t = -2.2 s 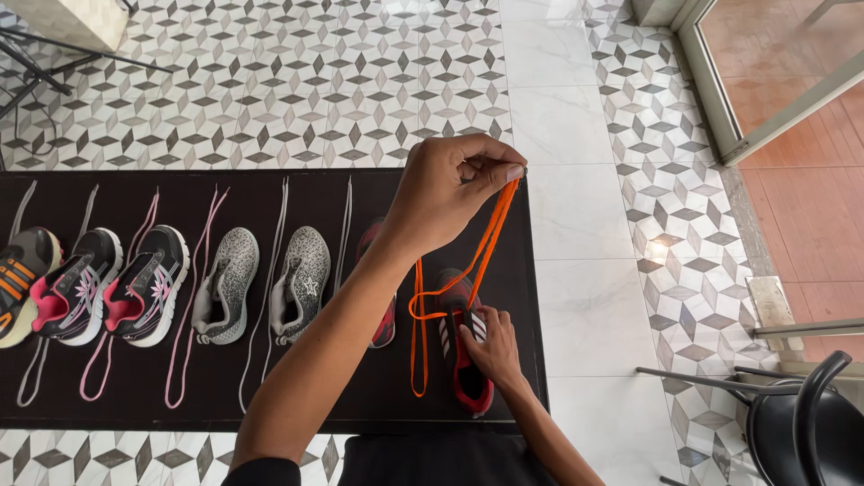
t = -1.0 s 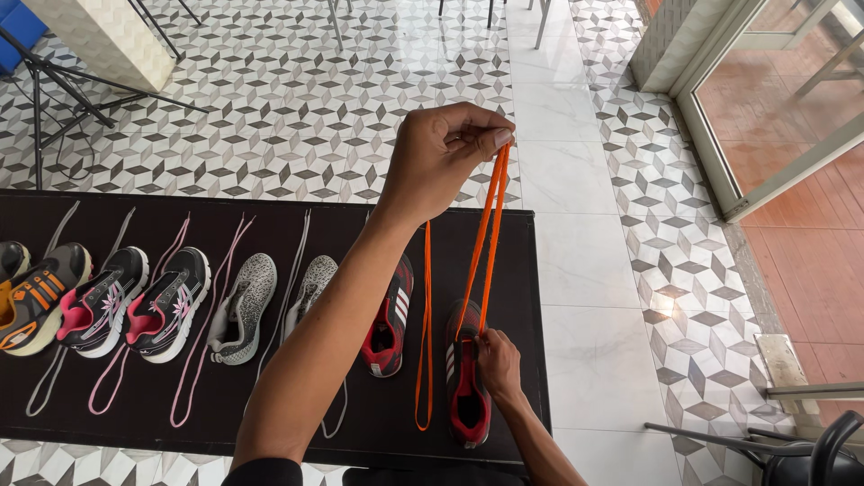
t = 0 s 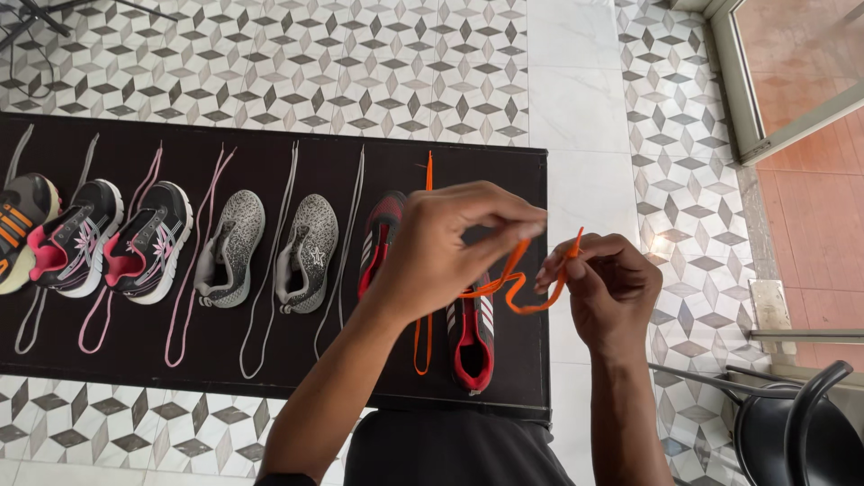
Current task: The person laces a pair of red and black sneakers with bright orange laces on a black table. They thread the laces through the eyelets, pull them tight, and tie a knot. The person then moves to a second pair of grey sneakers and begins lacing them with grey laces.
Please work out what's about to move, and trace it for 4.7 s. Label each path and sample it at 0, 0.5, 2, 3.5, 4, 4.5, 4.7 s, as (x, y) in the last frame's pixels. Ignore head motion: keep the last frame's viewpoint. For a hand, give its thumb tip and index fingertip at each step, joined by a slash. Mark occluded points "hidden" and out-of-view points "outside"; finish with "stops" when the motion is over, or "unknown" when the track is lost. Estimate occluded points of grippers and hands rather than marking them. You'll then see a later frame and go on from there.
orange shoelace: (510, 281) (469, 299) (461, 302) (476, 307) stops
left hand: (536, 229)/(540, 219) (469, 327)/(457, 303) (441, 286)/(443, 285) (475, 318)/(476, 306) stops
right hand: (571, 262)/(570, 257) (485, 313)/(484, 307) (470, 325)/(481, 305) (482, 323)/(489, 317) stops

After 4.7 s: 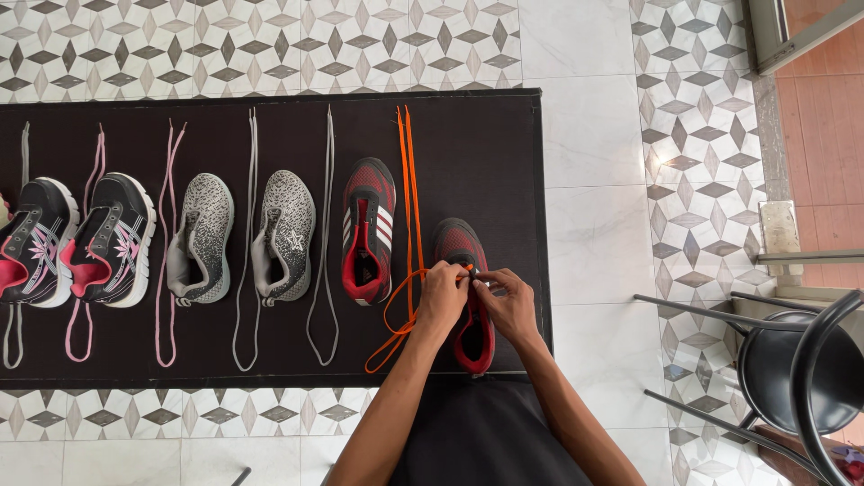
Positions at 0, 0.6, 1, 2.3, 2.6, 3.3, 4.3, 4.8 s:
orange shoelace: (466, 270) (465, 268) (466, 268) (486, 276) (475, 273) (470, 267) (452, 280) (452, 280)
left hand: (467, 275)/(466, 272) (467, 275)/(466, 271) (466, 276)/(465, 270) (464, 283)/(444, 268) (464, 295)/(452, 281) (454, 284)/(451, 277) (370, 249)/(379, 245) (421, 312)/(433, 315)
right hand: (477, 282)/(477, 277) (474, 282)/(478, 276) (473, 282)/(478, 275) outside/(856, 291) (540, 270)/(535, 259) (464, 280)/(467, 278) (462, 314)/(485, 268) (470, 303)/(485, 279)

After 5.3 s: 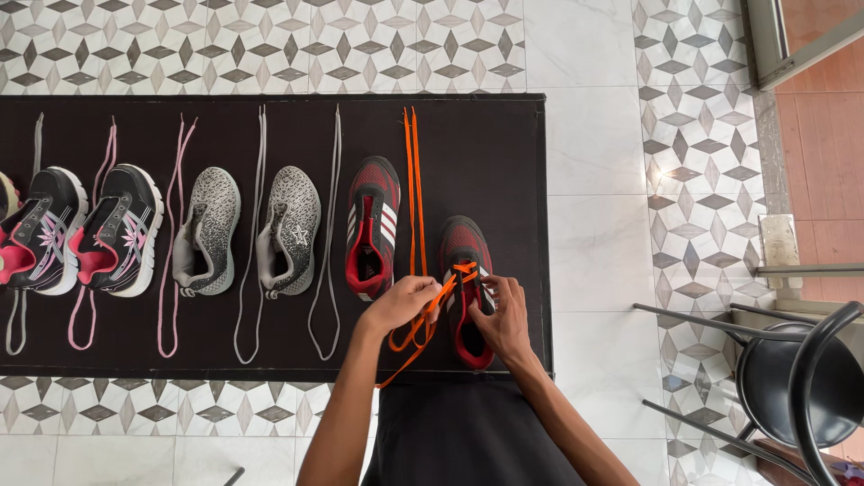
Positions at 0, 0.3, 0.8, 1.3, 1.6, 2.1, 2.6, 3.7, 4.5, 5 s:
orange shoelace: (454, 279) (449, 279) (446, 284) (464, 273) (464, 272) (465, 271) (464, 271) (466, 270) (476, 275) (475, 271)
left hand: (441, 286)/(437, 307) (372, 322)/(366, 343) (319, 394)/(324, 406) (460, 282)/(465, 270) (469, 284)/(470, 275) (475, 286)/(471, 284) (475, 289)/(470, 289) (470, 283)/(466, 288) (470, 291)/(463, 276) (471, 291)/(453, 275)
right hand: (473, 302)/(485, 281) (473, 301)/(485, 281) (474, 302)/(484, 284) (477, 301)/(484, 282) (478, 300)/(482, 282) (483, 295)/(483, 281) (482, 297)/(482, 283) (485, 287)/(483, 279) (573, 243)/(572, 244) (770, 268)/(758, 277)

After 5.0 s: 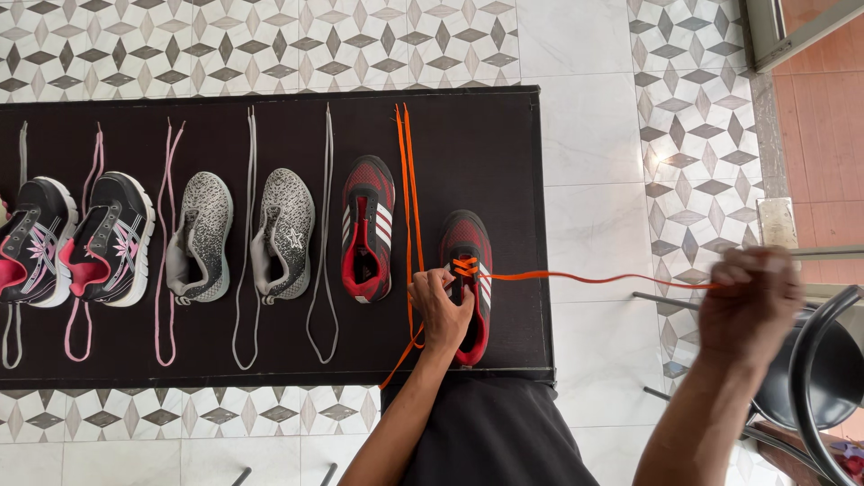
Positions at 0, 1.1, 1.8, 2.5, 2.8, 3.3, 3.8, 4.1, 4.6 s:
orange shoelace: (473, 271) (461, 268) (460, 268) (456, 276) (448, 281) (460, 271) (452, 278) (454, 279) (461, 271)
left hand: (469, 291)/(450, 275) (449, 293)/(449, 283) (452, 291)/(451, 284) (410, 271)/(405, 277) (356, 352)/(329, 358) (449, 289)/(439, 285) (340, 313)/(336, 324) (337, 352)/(323, 369) (464, 288)/(465, 272)
right hand: (772, 261)/(760, 270) (463, 288)/(461, 283) (466, 291)/(462, 272) (470, 304)/(474, 268) (469, 301)/(490, 261) (470, 296)/(486, 273) (473, 296)/(482, 277) stops

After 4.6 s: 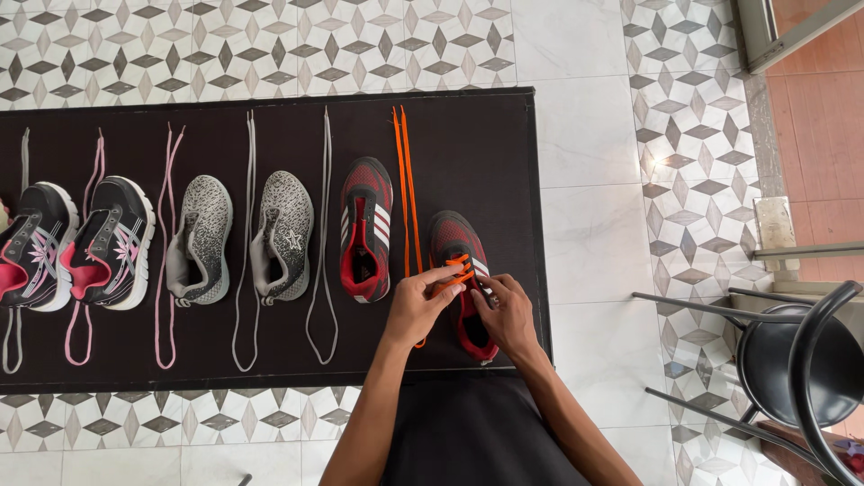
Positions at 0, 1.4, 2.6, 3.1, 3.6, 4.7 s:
left hand: (462, 286)/(462, 269) (476, 277)/(470, 279) (465, 296)/(453, 288) (450, 293)/(448, 285) (451, 294)/(450, 286) (392, 318)/(401, 317)
right hand: (474, 291)/(480, 276) (485, 283)/(482, 277) (525, 278)/(519, 274) (461, 290)/(463, 286) (462, 291)/(463, 288) (467, 303)/(490, 268)

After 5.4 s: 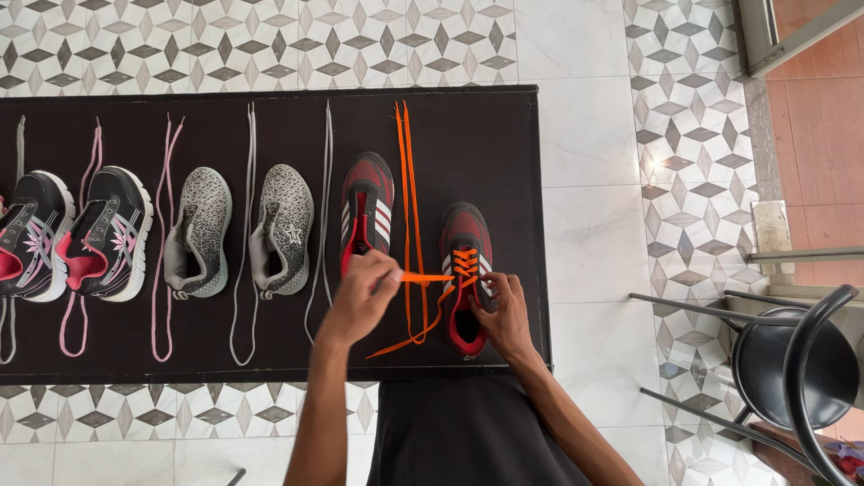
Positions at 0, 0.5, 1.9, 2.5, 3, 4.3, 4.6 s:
left hand: (400, 274)/(398, 284) (413, 299)/(400, 311) (472, 289)/(467, 288) (476, 290)/(472, 287) (473, 289)/(469, 287) (453, 298)/(452, 293) (455, 301)/(452, 295)
right hand: (469, 297)/(483, 277) (468, 299)/(480, 280) (484, 291)/(481, 288) (483, 292)/(481, 286) (487, 288)/(482, 288) (469, 298)/(467, 292) (466, 301)/(465, 294)

